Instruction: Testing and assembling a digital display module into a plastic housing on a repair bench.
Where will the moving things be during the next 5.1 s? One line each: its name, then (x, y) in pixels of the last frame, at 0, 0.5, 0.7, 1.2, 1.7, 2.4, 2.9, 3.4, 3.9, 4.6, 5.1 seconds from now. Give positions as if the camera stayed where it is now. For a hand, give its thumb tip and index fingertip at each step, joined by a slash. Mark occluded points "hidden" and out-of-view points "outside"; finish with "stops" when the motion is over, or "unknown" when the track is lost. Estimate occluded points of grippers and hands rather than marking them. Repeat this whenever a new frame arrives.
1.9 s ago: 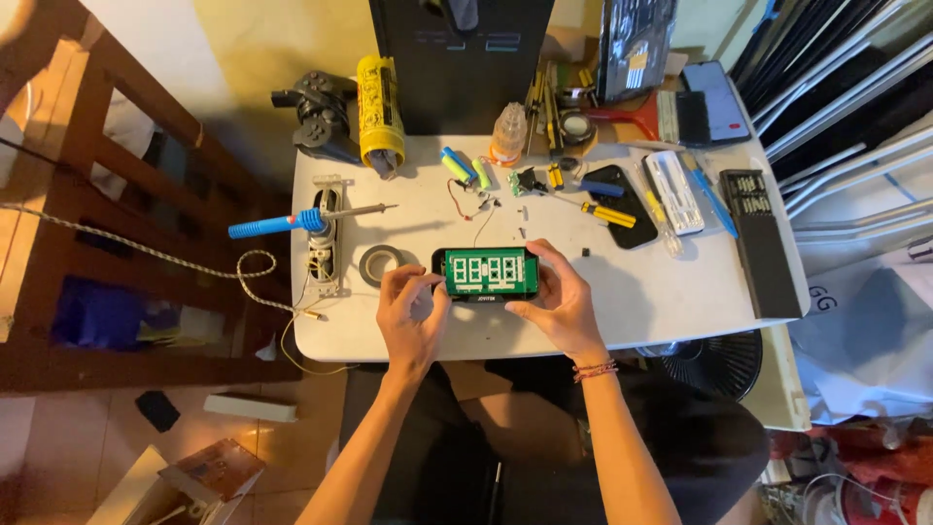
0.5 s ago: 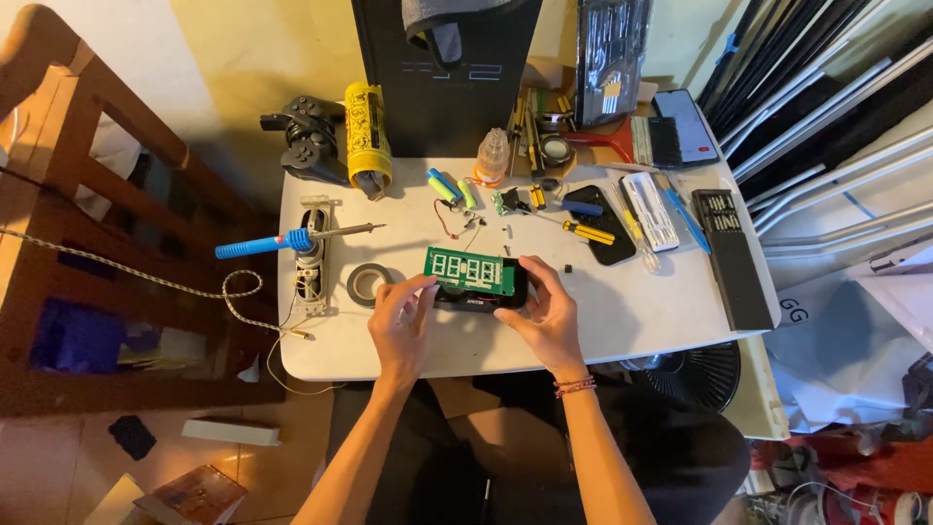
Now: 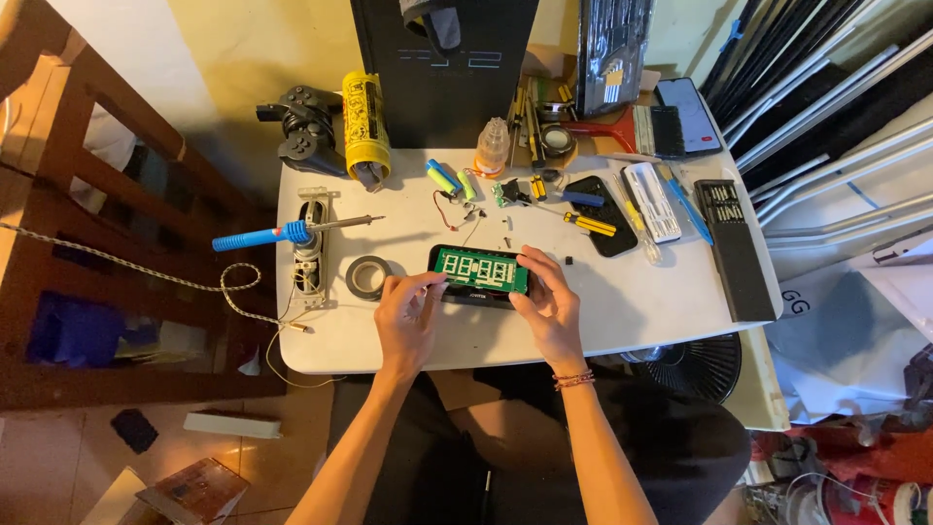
green display circuit board: (481, 271) (488, 266) (486, 266) (487, 261) (483, 280) (482, 297) stops
black plastic speaker housing: (478, 279) (476, 280) (474, 277) (476, 250) stops
left hand: (437, 286)/(442, 279) (470, 302)/(454, 271) (467, 295)/(452, 270) (469, 282)/(454, 270) (453, 291)/(440, 276) (442, 305)/(450, 299) (437, 304)/(450, 300) (437, 308)/(453, 301) (436, 300)/(447, 276) stops
right hand: (510, 291)/(518, 259) (522, 291)/(531, 255) (521, 290)/(529, 253) (517, 289)/(533, 256) (520, 291)/(526, 277) (526, 305)/(526, 298) (524, 307)/(525, 297) (524, 304)/(522, 296) stops

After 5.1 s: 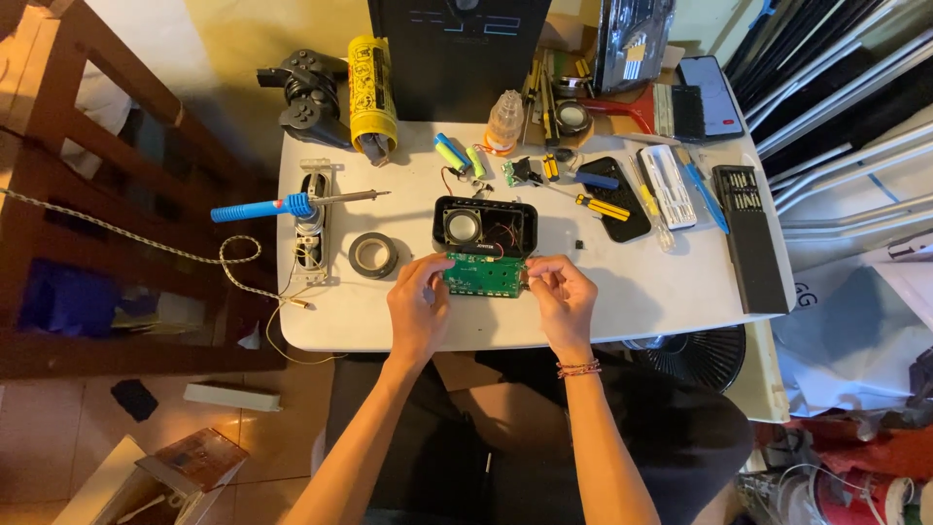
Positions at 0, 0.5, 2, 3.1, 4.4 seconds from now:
green and blue battery pack with wires: (452, 152) (452, 152) (438, 170) (443, 300) (423, 299)
left hand: (436, 281)/(454, 264) (432, 279)/(448, 270) (442, 275)/(439, 259) (465, 296)/(462, 282) (429, 293)/(435, 280)
right hand: (530, 280)/(529, 275) (494, 213)/(484, 211) (479, 165)/(470, 173) (510, 299)/(515, 278) (494, 285)/(493, 276)

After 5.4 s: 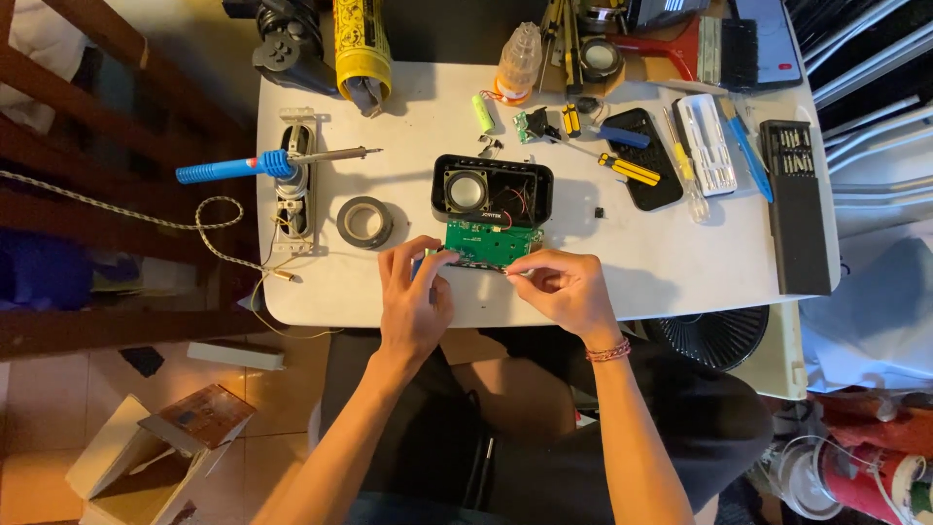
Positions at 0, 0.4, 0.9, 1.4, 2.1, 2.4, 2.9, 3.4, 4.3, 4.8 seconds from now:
green and blue battery pack with wires: (424, 267) (428, 270) (404, 271) (409, 268) (429, 261) stops
left hand: (430, 271)/(454, 261) (482, 281)/(487, 278) (419, 246)/(423, 243) (429, 250)/(424, 248) (428, 242)/(424, 227) (432, 241)/(435, 225) (430, 236)/(435, 216) (430, 243)/(441, 222) (447, 249)/(443, 225) (450, 248)/(442, 225)
right hand: (514, 280)/(510, 269) (510, 280)/(498, 272) (558, 235)/(561, 226) (533, 247)/(549, 229) (535, 246)/(543, 232) (546, 241)/(543, 228) (538, 237)/(537, 222) (543, 242)/(543, 225) stops

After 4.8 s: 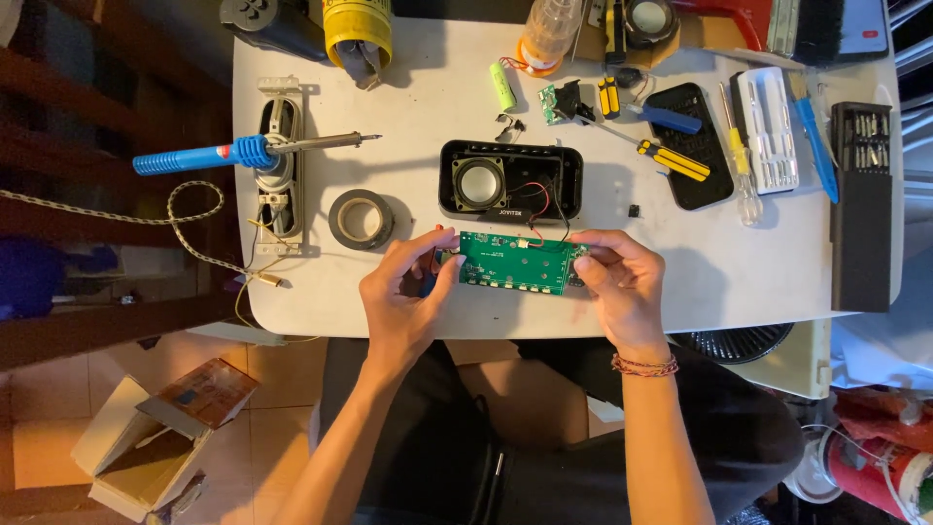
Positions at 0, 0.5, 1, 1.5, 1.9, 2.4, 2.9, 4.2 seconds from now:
left hand: (460, 259)/(451, 234) (480, 252)/(456, 238) (478, 253)/(458, 239) (466, 251)/(457, 243) (455, 263)/(462, 248) (466, 261)/(466, 249) (466, 254)/(463, 259) (463, 252)/(462, 267)

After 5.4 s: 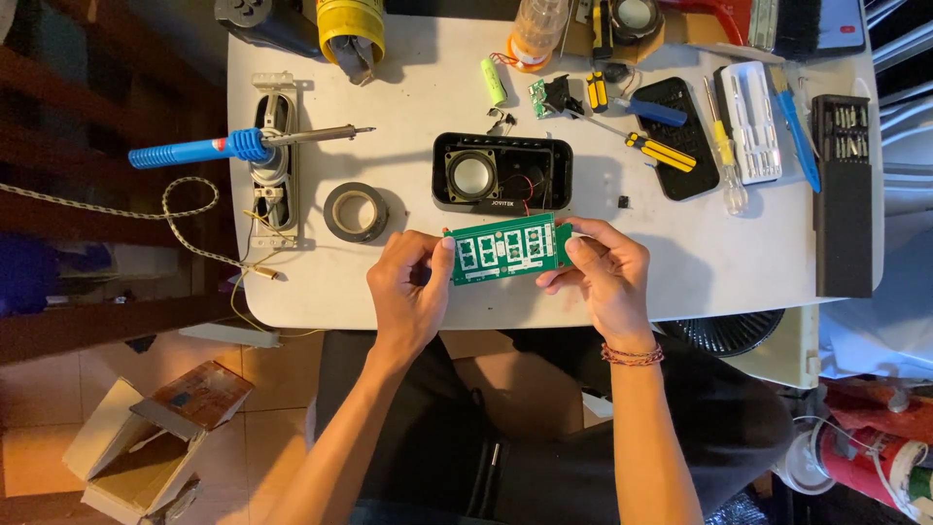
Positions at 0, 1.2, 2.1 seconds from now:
left hand: (446, 237)/(450, 266) (457, 260)/(455, 230) (452, 248)/(451, 239)
right hand: (570, 242)/(560, 226) (556, 265)/(561, 245) (554, 267)/(563, 249)

